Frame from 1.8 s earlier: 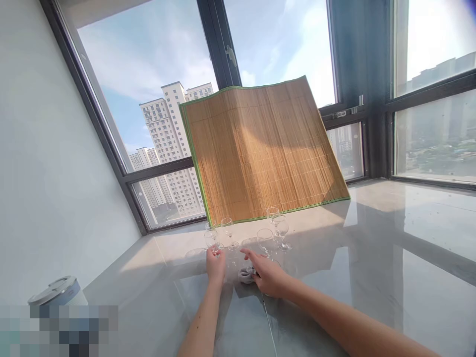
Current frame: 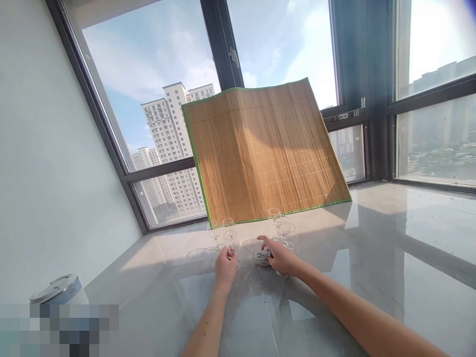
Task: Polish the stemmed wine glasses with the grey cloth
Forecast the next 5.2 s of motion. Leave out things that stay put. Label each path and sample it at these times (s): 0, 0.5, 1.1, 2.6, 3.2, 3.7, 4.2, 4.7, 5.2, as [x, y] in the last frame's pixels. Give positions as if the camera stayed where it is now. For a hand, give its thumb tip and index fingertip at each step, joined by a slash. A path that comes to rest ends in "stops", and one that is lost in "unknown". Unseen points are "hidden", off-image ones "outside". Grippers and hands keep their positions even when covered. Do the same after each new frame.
grey cloth: [263, 258] [249, 258] [255, 244] [259, 244] [257, 245] [258, 249] [259, 241] [261, 247] [256, 249]
stemmed wine glass: [230, 241] [238, 251] [245, 252] [237, 240] [245, 250] [241, 238] [248, 251] [246, 240] [247, 249]
left hand: [235, 253]/[235, 252] [233, 254]/[236, 245] [236, 254]/[243, 248] [234, 250]/[237, 250] [236, 257]/[242, 251] [237, 248]/[239, 251] [235, 257]/[241, 255] [246, 251]/[246, 263] [243, 256]/[245, 264]
right hand: [271, 258]/[258, 241] [258, 263]/[245, 243] [264, 249]/[254, 231] [267, 247]/[259, 228] [266, 250]/[255, 230] [266, 251]/[257, 231] [269, 246]/[258, 227] [262, 250]/[257, 230] [261, 252]/[254, 232]

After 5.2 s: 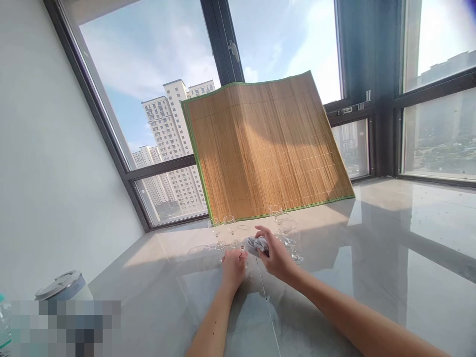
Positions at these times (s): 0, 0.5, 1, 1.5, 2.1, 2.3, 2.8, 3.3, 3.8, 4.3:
grey cloth: [257, 246] [253, 256] [249, 267] [248, 261] [261, 250] [261, 250] [261, 249] [261, 253] [253, 247] [258, 240]
stemmed wine glass: [248, 246] [243, 234] [245, 236] [248, 233] [263, 223] [261, 220] stops
stemmed wine glass: [230, 225] [230, 225] [230, 225] [230, 225] [230, 225] [230, 225] [230, 234] [231, 234] [248, 241] [252, 247]
left hand: [244, 253]/[246, 261] [236, 256]/[240, 243] [237, 257]/[240, 247] [237, 256]/[239, 249] [239, 255]/[239, 248] [241, 255]/[241, 248] [237, 251]/[237, 256] [238, 245]/[233, 239] [244, 250]/[242, 238] [234, 253]/[241, 248]
right hand: [262, 249]/[255, 229] [262, 263]/[248, 243] [257, 275]/[241, 256] [258, 268]/[246, 254] [267, 254]/[258, 238] [267, 254]/[258, 238] [267, 253]/[258, 238] [268, 261]/[256, 237] [265, 256]/[252, 232] [269, 246]/[256, 227]

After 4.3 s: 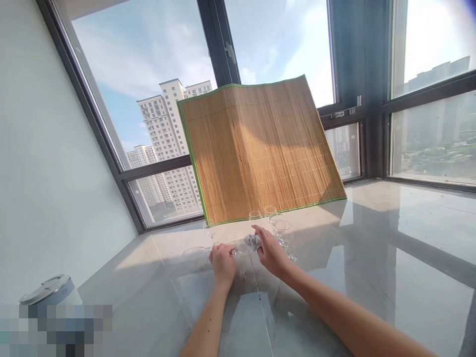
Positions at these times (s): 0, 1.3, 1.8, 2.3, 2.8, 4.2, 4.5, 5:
grey cloth: [253, 241] [252, 249] [251, 247] [254, 241] [250, 245] [244, 255] [248, 274] [252, 269]
stemmed wine glass: [246, 248] [244, 248] [243, 247] [245, 249] [241, 237] [250, 234] [253, 236] [254, 233]
left hand: [229, 254]/[236, 249] [229, 253]/[238, 247] [232, 254]/[240, 252] [234, 253]/[241, 254] [238, 250]/[240, 258] unknown
right hand: [263, 247]/[251, 228] [252, 253]/[251, 236] [259, 251]/[252, 232] [260, 246]/[254, 230] [256, 248]/[252, 230] [254, 261]/[242, 244] [258, 274]/[242, 259] [260, 270]/[253, 262]

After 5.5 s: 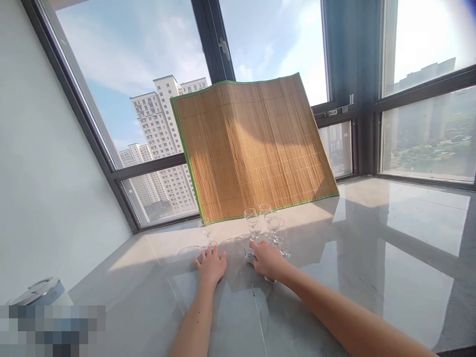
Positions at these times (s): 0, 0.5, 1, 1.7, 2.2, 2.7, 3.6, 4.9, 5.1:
grey cloth: [251, 260] [251, 258] [250, 259] [249, 256] [244, 254] [246, 245] [244, 248] [245, 244] [246, 242]
stemmed wine glass: [206, 230] [206, 230] [207, 234] [211, 238] [230, 240] [239, 247] stops
left hand: [223, 252]/[217, 248] [225, 252]/[219, 250] [222, 255]/[219, 249] [220, 252]/[220, 262] [225, 248]/[228, 251] [227, 255]/[237, 257] [230, 252]/[235, 252] [226, 256]/[233, 259] [227, 251]/[231, 255]
right hand: [258, 259]/[253, 253] [258, 258]/[251, 248] [257, 259]/[251, 250] [257, 262]/[248, 249] [252, 258]/[238, 239] [257, 250]/[242, 234] [253, 252]/[240, 233] [255, 249]/[241, 231] [255, 248]/[244, 230]

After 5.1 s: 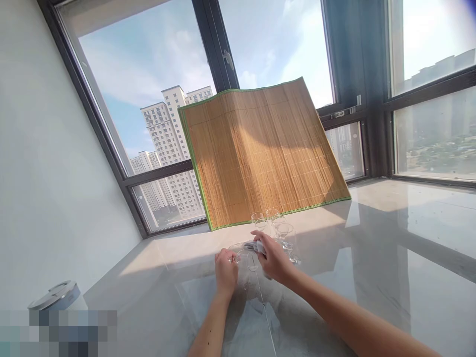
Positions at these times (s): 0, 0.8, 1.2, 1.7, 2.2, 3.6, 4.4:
grey cloth: [254, 248] [252, 252] [257, 243] [260, 237] [258, 245] [303, 222] [303, 222]
stemmed wine glass: [246, 255] [245, 256] [247, 253] [250, 250] [241, 242] [263, 256] [270, 248]
left hand: [235, 257]/[239, 261] [234, 261]/[242, 263] [240, 257]/[247, 261] [251, 260]/[255, 260] [251, 251]/[252, 264] [267, 278]/[262, 279] [255, 263]/[257, 269]
right hand: [263, 254]/[251, 235] [262, 258]/[247, 239] [264, 247]/[256, 228] [265, 241]/[262, 223] [261, 250]/[255, 229] [306, 226]/[306, 213] [306, 227]/[305, 212]

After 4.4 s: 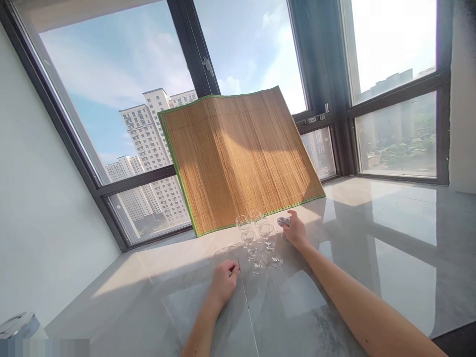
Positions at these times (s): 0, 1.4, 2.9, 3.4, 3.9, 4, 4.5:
grey cloth: [284, 222] [283, 222] [284, 223] [283, 238] [282, 258] [279, 261] [265, 270]
stemmed wine glass: [254, 250] [234, 245] [202, 244] stops
stemmed wine glass: [266, 234] [266, 234] [266, 234] [266, 234] [262, 241] [259, 247] [234, 249]
left hand: [240, 267]/[242, 273] [252, 275]/[248, 262] [225, 262]/[223, 258] [246, 269]/[248, 265] [255, 280]/[260, 274] [257, 282]/[262, 275] [243, 270]/[247, 266]

